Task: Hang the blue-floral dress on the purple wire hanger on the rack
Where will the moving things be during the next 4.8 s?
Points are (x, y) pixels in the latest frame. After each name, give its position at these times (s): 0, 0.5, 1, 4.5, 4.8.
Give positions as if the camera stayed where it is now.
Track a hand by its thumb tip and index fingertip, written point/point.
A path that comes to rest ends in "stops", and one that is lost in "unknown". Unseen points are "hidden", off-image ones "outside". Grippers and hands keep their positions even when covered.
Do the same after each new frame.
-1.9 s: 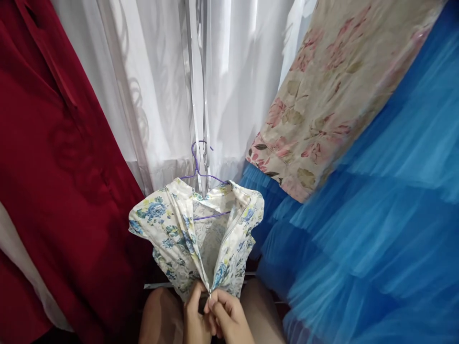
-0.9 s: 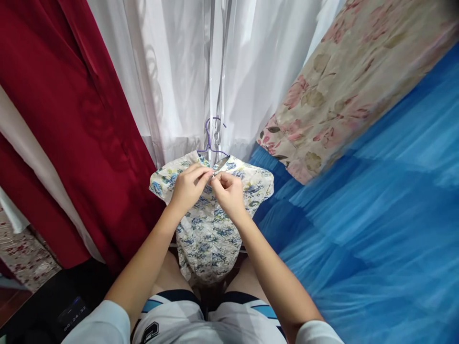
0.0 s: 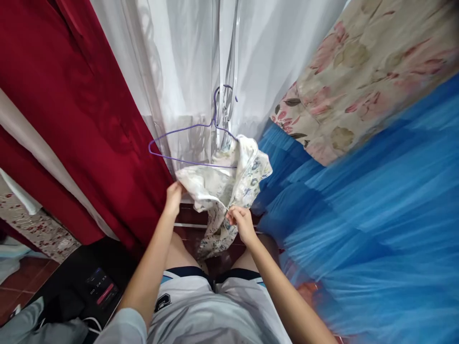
blue-floral white dress: (226, 193) (224, 252) (252, 229) (222, 197) (213, 198)
purple wire hanger: (208, 141) (208, 141) (208, 141) (250, 128) (228, 123)
left hand: (186, 180)/(185, 184) (233, 221)/(238, 218) (226, 235)/(227, 239) unknown
right hand: (230, 212)/(228, 220) (224, 251)/(218, 236) (277, 186)/(279, 189) (280, 173)/(299, 159) (270, 173)/(285, 145)

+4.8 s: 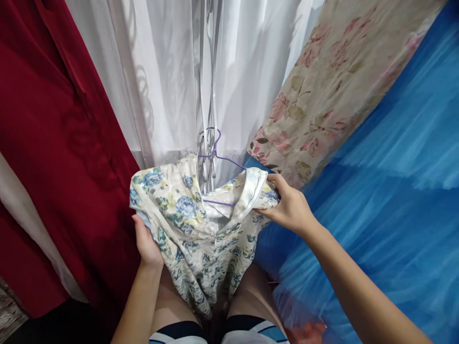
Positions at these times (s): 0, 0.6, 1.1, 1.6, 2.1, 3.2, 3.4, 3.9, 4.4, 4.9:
blue-floral white dress: (204, 234) (204, 235) (202, 237) (221, 220) (211, 221) (223, 222) (220, 217) (227, 225) (240, 261) (242, 285)
purple wire hanger: (214, 170) (223, 170) stops
right hand: (253, 204)/(261, 179) (217, 251)/(215, 256) (217, 246)/(214, 260) (223, 259)/(219, 273) (227, 204)/(224, 216) (221, 187)/(217, 196) (219, 195)/(218, 204) (243, 224)/(241, 233) (234, 265)/(231, 255) (257, 244)/(251, 252)

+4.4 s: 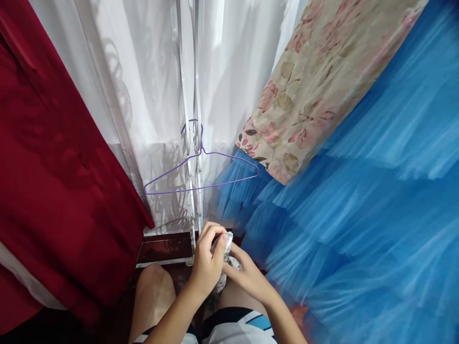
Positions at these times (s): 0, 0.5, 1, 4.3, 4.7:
blue-floral white dress: (226, 260) (228, 285) (190, 246) hidden (182, 234)
left hand: (224, 235)/(227, 237) (199, 286)/(192, 288) (142, 199)/(145, 196) unknown
right hand: (219, 264)/(217, 254) (242, 243)/(237, 251) (234, 211)/(231, 215) unknown

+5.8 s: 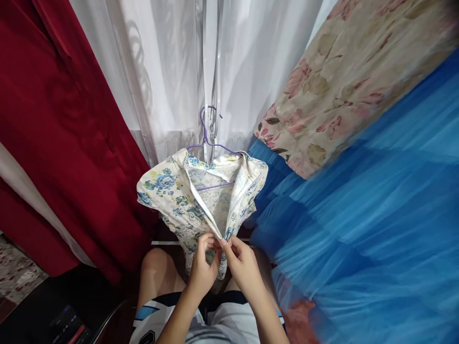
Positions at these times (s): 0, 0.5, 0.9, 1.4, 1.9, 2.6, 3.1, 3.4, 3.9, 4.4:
blue-floral white dress: (204, 208) (205, 209) (202, 209) (201, 208) (203, 205) (214, 206) (215, 261) (235, 259) (203, 213) (204, 200)
left hand: (219, 250)/(215, 236) (213, 251)/(215, 253) (214, 257)/(214, 260) (209, 250)/(206, 252) (209, 172)/(211, 170) (162, 195)/(163, 200) (230, 231)/(233, 226) (226, 255)/(224, 254) (166, 201)/(169, 204) unknown
right hand: (222, 243)/(229, 258) (222, 244)/(232, 260) (218, 234)/(215, 242) (219, 160)/(215, 168) (210, 175)/(214, 185) (221, 213)/(224, 222) (220, 234)/(217, 239) (249, 218)/(253, 222) (224, 160)/(222, 163) (227, 162)/(224, 163)

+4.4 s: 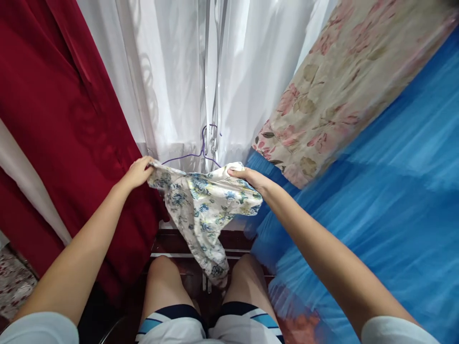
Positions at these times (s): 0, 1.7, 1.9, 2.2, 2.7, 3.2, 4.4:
blue-floral white dress: (206, 208) (198, 241) (206, 223) (199, 222) (206, 229) (207, 227) (211, 220)
purple wire hanger: (201, 162) (226, 188) (236, 164) (214, 164) (219, 166) stops
right hand: (227, 173)/(224, 174) (254, 221)/(255, 194) (263, 202)/(264, 177) (252, 197)/(247, 167) (254, 237)/(253, 238) (215, 244)/(217, 250) (224, 168)/(225, 175)

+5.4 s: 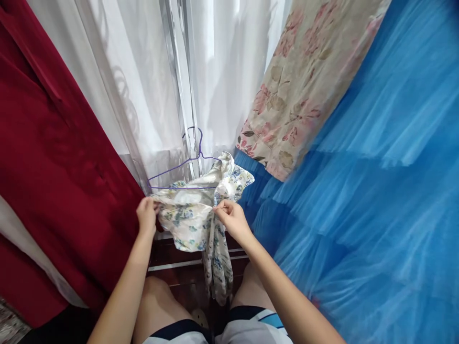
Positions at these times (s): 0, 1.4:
blue-floral white dress: (209, 212) (207, 251)
left hand: (151, 195)/(155, 199) (151, 226)/(151, 225)
right hand: (216, 208)/(221, 214) (236, 212)/(238, 213)

